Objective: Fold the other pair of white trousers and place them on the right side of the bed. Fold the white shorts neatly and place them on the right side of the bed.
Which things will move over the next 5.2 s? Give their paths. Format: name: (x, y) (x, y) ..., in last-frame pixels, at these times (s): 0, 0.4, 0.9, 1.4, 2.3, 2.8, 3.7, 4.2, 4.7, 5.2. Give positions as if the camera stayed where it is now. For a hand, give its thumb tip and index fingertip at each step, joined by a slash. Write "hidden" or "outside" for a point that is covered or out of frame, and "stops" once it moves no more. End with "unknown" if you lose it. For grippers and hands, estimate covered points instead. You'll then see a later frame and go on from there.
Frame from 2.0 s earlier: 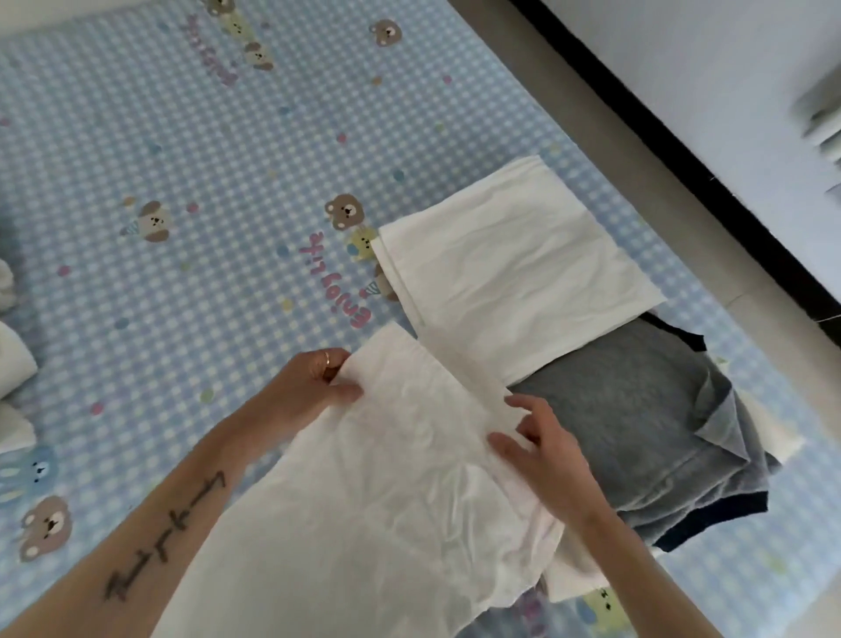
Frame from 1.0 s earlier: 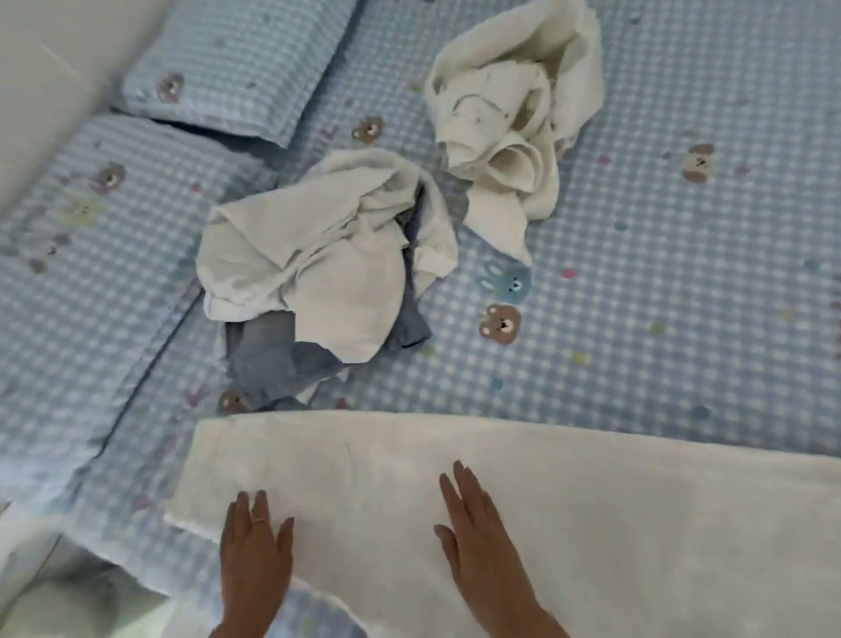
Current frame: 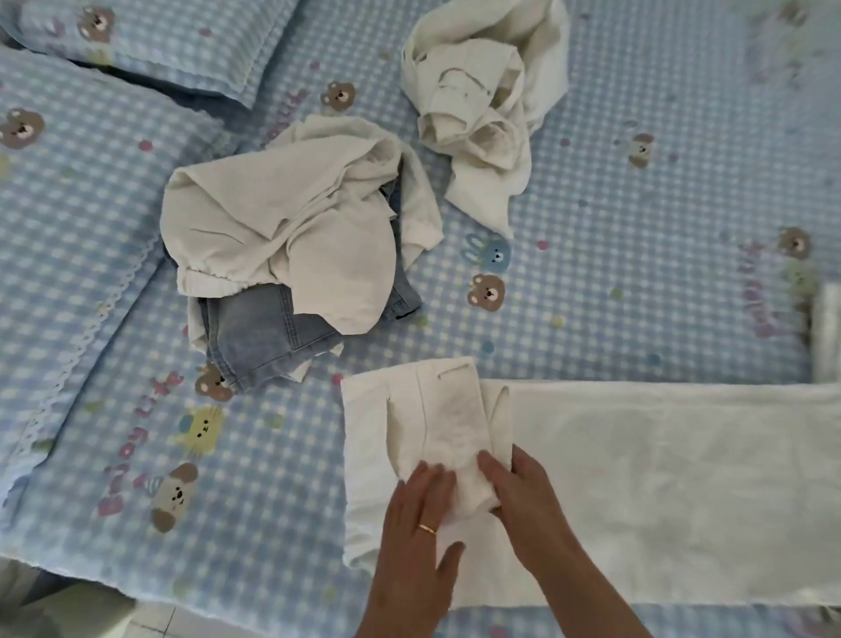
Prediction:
white trousers with back pocket: (591, 489) (639, 482) (659, 491) (662, 489) (648, 465) (514, 485) outside outside outside outside
left hand: (464, 555)/(454, 475) (421, 553)/(449, 487) (442, 558)/(468, 486) (743, 409)/(747, 376) (562, 399)/(580, 398) (416, 480)/(401, 437) (816, 370)/(785, 326) outside/(816, 342) (603, 416)/(586, 396) (296, 357)/(289, 342)
right hand: (480, 455)/(467, 440) (610, 487)/(599, 480) (609, 468)/(606, 466) outside (614, 525)/(598, 483) (599, 483)/(618, 463) outside outside (820, 372)/(819, 377) (359, 311)/(371, 279)

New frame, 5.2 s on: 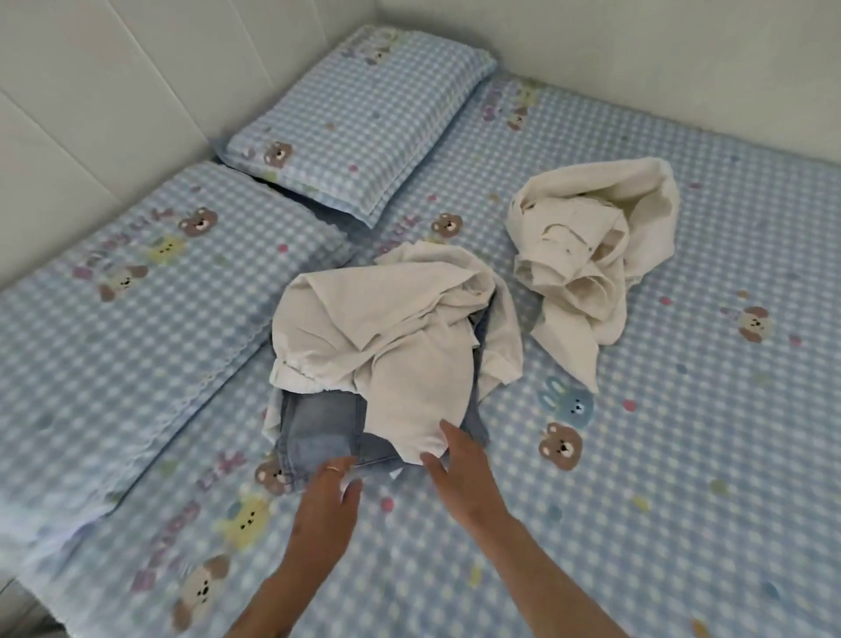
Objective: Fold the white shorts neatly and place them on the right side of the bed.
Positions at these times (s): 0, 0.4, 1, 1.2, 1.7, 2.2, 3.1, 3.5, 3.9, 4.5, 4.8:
white shorts: (381, 342) (372, 331) (539, 488) (547, 509) (563, 521) outside outside (771, 509) (618, 604) outside outside
left hand: (352, 480)/(350, 459) (335, 404)/(325, 365) (432, 417)/(439, 412) (565, 558)/(527, 470) (389, 560)/(410, 509) outside outside outside/(620, 624) outside (503, 505)/(488, 466) (438, 474)/(439, 477)
right hand: (425, 448)/(443, 413) (421, 422)/(411, 398) (755, 519)/(786, 473) (505, 588)/(568, 516) outside outside unknown

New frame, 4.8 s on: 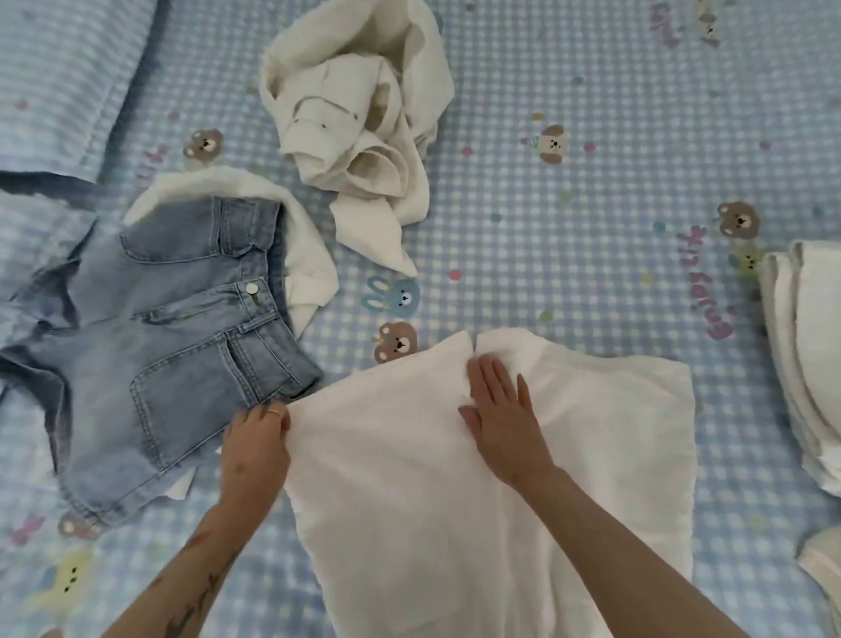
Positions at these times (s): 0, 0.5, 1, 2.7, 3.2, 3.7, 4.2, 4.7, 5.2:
white shorts: (486, 506) (456, 457) (517, 426) hidden hidden (381, 494) (369, 504) (413, 525) (542, 573)
left hand: (267, 431)/(274, 432) (390, 407)/(422, 378) (472, 315)/(474, 319) unknown
right hand: (464, 404)/(475, 361) (500, 376)/(505, 344) (665, 370)/(671, 376) unknown

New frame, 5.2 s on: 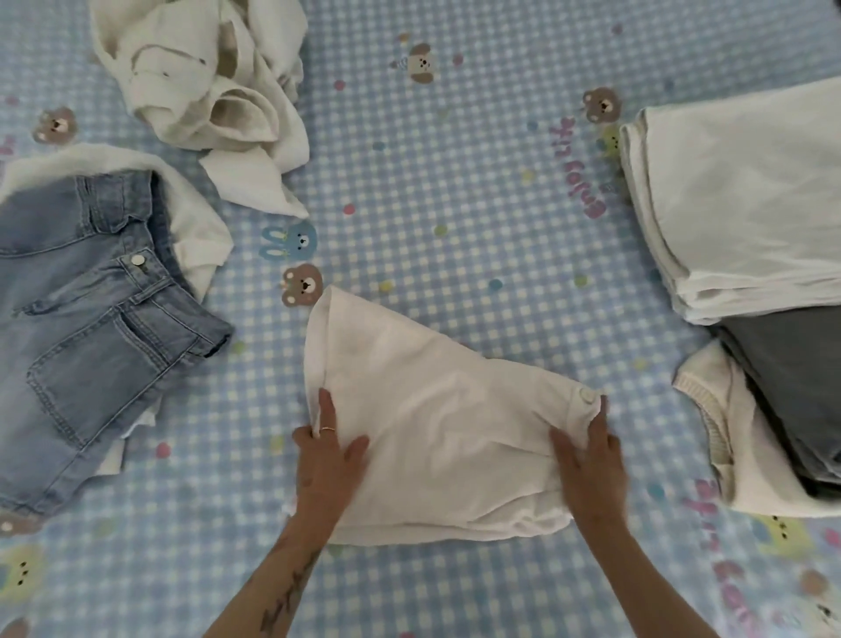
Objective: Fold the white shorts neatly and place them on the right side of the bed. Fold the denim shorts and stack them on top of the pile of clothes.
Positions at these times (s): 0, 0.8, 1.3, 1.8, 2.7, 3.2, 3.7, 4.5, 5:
white shorts: (440, 434) outside (819, 149) hidden hidden (666, 181) stops
blue denim shorts: (79, 322) (79, 322) (79, 322) (79, 322) (36, 329) (274, 285) (425, 449) (423, 434) (393, 415)
left hand: (363, 435)/(318, 389) (732, 146)/(709, 93) (670, 259)/(632, 220) (177, 463)/(131, 449) (6, 483)/(17, 439) (157, 526)/(179, 458) outside (278, 409)/(279, 428) (276, 415)/(264, 430)
right hand: (557, 430)/(600, 398) outside outside (374, 284)/(372, 238) (106, 292)/(113, 294) (453, 205)/(464, 227) (585, 517)/(609, 528) (526, 285)/(529, 292) (305, 277)/(306, 274)

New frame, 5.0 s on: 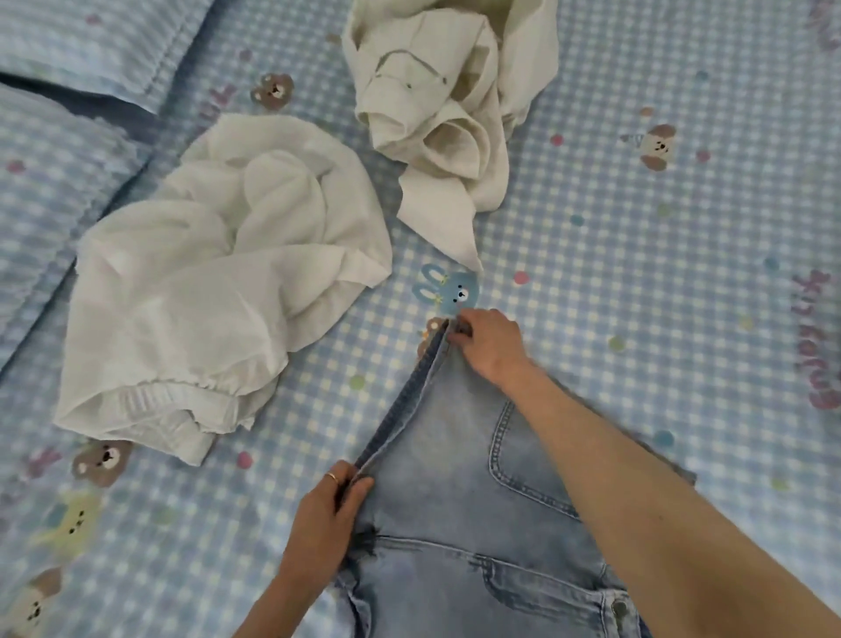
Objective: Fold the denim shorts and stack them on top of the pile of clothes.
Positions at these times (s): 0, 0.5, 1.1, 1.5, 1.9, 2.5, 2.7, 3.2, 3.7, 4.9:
blue denim shorts: (486, 533) (500, 525) (494, 542) (495, 535) (502, 495) (492, 608) (480, 612) (491, 584) (493, 594) outside
left hand: (368, 478)/(355, 498) (360, 510)/(348, 484) (336, 490)/(318, 477) (401, 395)/(386, 369) (494, 292)/(494, 282) outside outside (459, 549)/(440, 484) outside/(351, 578) outside
right hand: (448, 334)/(449, 329) (554, 372)/(575, 387) (632, 435)/(665, 404) (646, 471)/(686, 437) (648, 418)/(668, 414) outside outside (556, 581)/(570, 526) (654, 613)/(705, 581) outside

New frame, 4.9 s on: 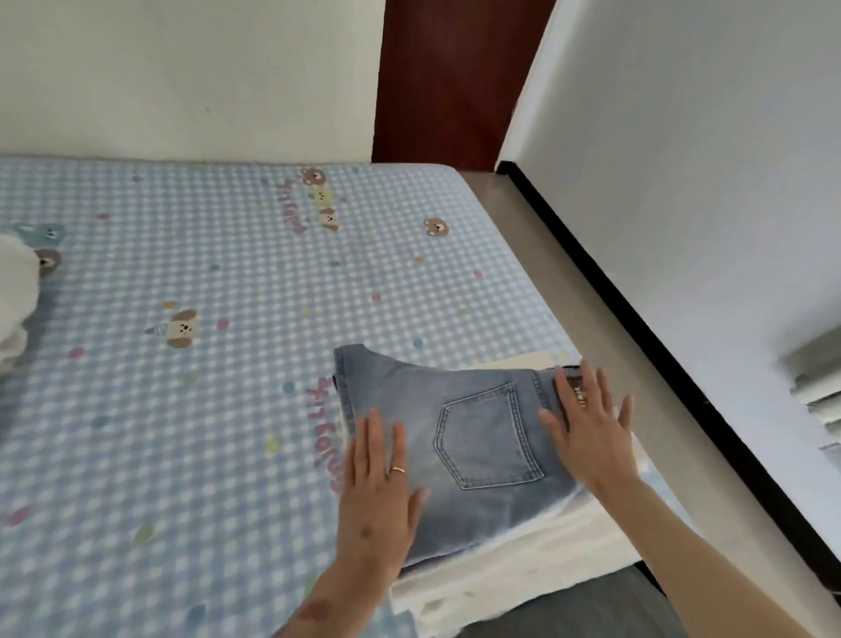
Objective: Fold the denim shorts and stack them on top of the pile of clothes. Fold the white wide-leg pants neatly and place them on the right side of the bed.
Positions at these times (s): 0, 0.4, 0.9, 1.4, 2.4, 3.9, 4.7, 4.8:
blue denim shorts: (467, 447) (476, 467) (493, 411) stops
left hand: (427, 502)/(394, 436) (447, 497)/(418, 441) unknown
right hand: (548, 406)/(565, 370) (536, 438)/(549, 402) unknown

